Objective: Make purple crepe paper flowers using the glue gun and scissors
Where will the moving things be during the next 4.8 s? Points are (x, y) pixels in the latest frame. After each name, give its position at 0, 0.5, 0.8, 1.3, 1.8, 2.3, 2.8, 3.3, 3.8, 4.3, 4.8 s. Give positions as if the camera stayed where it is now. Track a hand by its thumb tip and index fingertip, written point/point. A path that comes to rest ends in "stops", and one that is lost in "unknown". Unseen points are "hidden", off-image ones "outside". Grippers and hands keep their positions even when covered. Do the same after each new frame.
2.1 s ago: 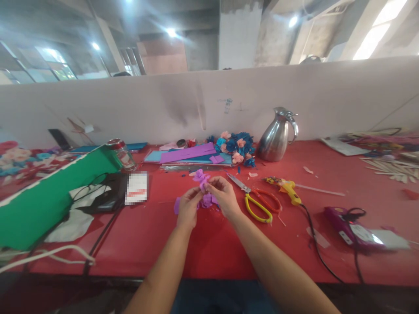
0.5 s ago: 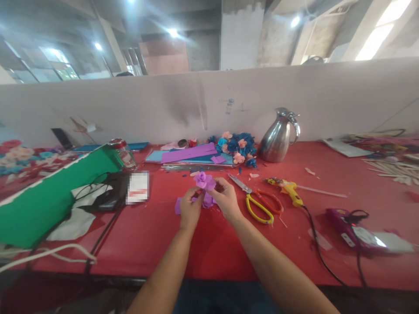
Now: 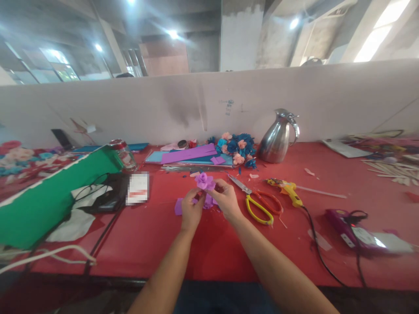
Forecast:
left hand: (205, 192)/(207, 192) (209, 193)/(205, 182) (208, 192)/(199, 182) (204, 191)/(203, 188) (204, 191)/(201, 186) (205, 192)/(203, 188) (206, 192)/(205, 189) (206, 193)/(205, 188) (205, 192)/(203, 186) stops
right hand: (206, 187)/(207, 186) (207, 188)/(208, 186) (206, 190)/(209, 189) (207, 192)/(207, 187) (209, 189)/(209, 181) (208, 186)/(209, 180) (214, 180)/(210, 179) (216, 179)/(211, 180) (217, 179)/(212, 180) (210, 189)/(210, 179) (211, 188)/(209, 178)

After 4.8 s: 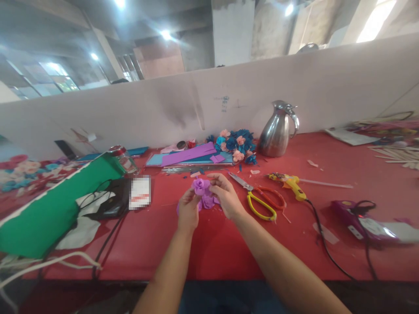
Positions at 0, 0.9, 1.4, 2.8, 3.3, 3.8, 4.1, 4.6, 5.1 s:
purple crepe paper flower: (200, 187) (199, 182) (198, 181) (200, 181) (197, 180) (205, 180) (206, 184) (209, 183) (210, 184)
yellow hot glue gun: (291, 182) (291, 182) (291, 182) (291, 182) (288, 183) (296, 174) (286, 177) (235, 195) (234, 195)
left hand: (204, 191)/(202, 186) (202, 191)/(198, 190) (201, 191)/(197, 188) (202, 191)/(198, 187) (201, 189)/(198, 187) (204, 190)/(201, 186) (204, 191)/(201, 189) (205, 193)/(204, 193) (206, 193)/(205, 194)
right hand: (209, 188)/(207, 178) (214, 183)/(213, 180) (208, 192)/(205, 191) (246, 196)/(241, 190) (296, 189)/(295, 187) (286, 183)/(287, 183) (279, 182)/(281, 180) (235, 206)/(240, 200) (234, 205)/(239, 199)

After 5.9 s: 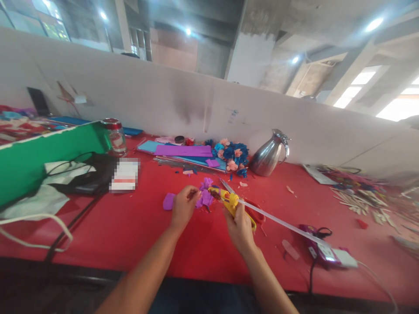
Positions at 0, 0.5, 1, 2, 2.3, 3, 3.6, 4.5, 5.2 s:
purple crepe paper flower: (207, 185) (205, 183) (197, 177) (214, 179) (214, 179) (209, 183) (206, 186) (198, 182) (204, 183)
yellow hot glue gun: (228, 200) (229, 198) (277, 196) (279, 201) stops
scissors with yellow and red handles: (243, 203) (243, 203) (243, 203) (243, 203) (243, 203) (243, 203) (243, 203) (240, 201) (259, 225)
left hand: (200, 193)/(198, 194) (199, 191)/(197, 192) (195, 188)/(190, 186) (211, 188)/(207, 184) (211, 189)/(206, 184) (212, 192)/(210, 190) (209, 192)/(208, 187) (203, 188)/(201, 186) (206, 193)/(201, 188)
right hand: (226, 208)/(230, 201) (227, 208)/(231, 203) (274, 197)/(277, 204) (213, 187)/(209, 186) (214, 186)/(211, 189) (213, 191)/(211, 189) (216, 191)/(213, 188) (246, 211)/(244, 200) (246, 235)/(241, 216)

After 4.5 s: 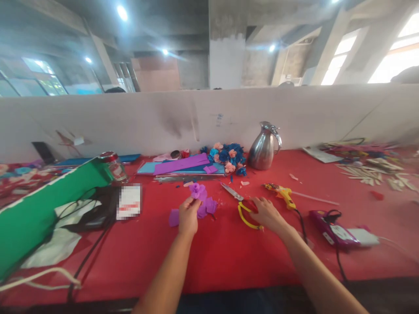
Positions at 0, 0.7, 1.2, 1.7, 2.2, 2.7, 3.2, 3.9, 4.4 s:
purple crepe paper flower: (198, 193) (201, 193) (210, 206) (213, 209) (211, 208) (208, 207) (206, 206) (200, 182) (205, 178)
scissors with yellow and red handles: (243, 201) (255, 223) (237, 251) (239, 247) (241, 249) (242, 252) (244, 253) (246, 198) (248, 197)
left hand: (203, 198)/(202, 196) (204, 203)/(200, 198) (213, 217)/(210, 214) (218, 220)/(215, 218) (215, 218)/(212, 217) (211, 217)/(210, 215) (208, 213)/(206, 210) (205, 194)/(202, 193) (206, 191)/(205, 191)
right hand: (252, 211)/(248, 199) (247, 238)/(243, 219) (231, 265)/(224, 260) (236, 257)/(226, 253) (239, 256)/(228, 253) (240, 260)/(232, 258) (241, 262)/(232, 253) (249, 204)/(247, 197) (206, 189)/(204, 188)

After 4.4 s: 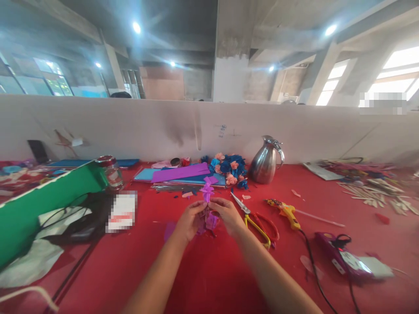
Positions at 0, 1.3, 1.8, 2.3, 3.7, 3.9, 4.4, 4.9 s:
purple crepe paper flower: (208, 189) (205, 197) (204, 200) (204, 200) (207, 208) (206, 205) (204, 202) (205, 202)
left hand: (208, 204)/(206, 204) (206, 205)/(205, 203) (208, 207)/(205, 204) (208, 208)/(205, 203) (211, 215)/(212, 203) stops
right hand: (208, 202)/(206, 201) (211, 209)/(212, 208) (211, 210)/(208, 210) (212, 211)/(210, 211) (211, 211)/(211, 211) (211, 208)/(211, 209) (212, 207)/(212, 208) (211, 208)/(213, 211)

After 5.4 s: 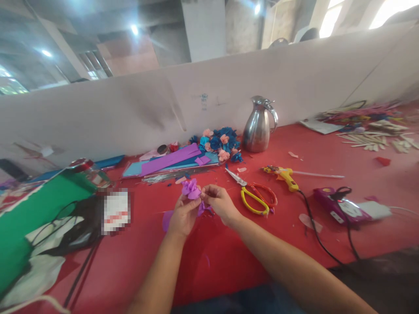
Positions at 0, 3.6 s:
purple crepe paper flower: (191, 189) (196, 182)
yellow hot glue gun: (285, 174) (214, 200)
left hand: (200, 198)/(197, 189) (188, 192)/(194, 193)
right hand: (198, 194)/(203, 197) (210, 205)/(215, 205)

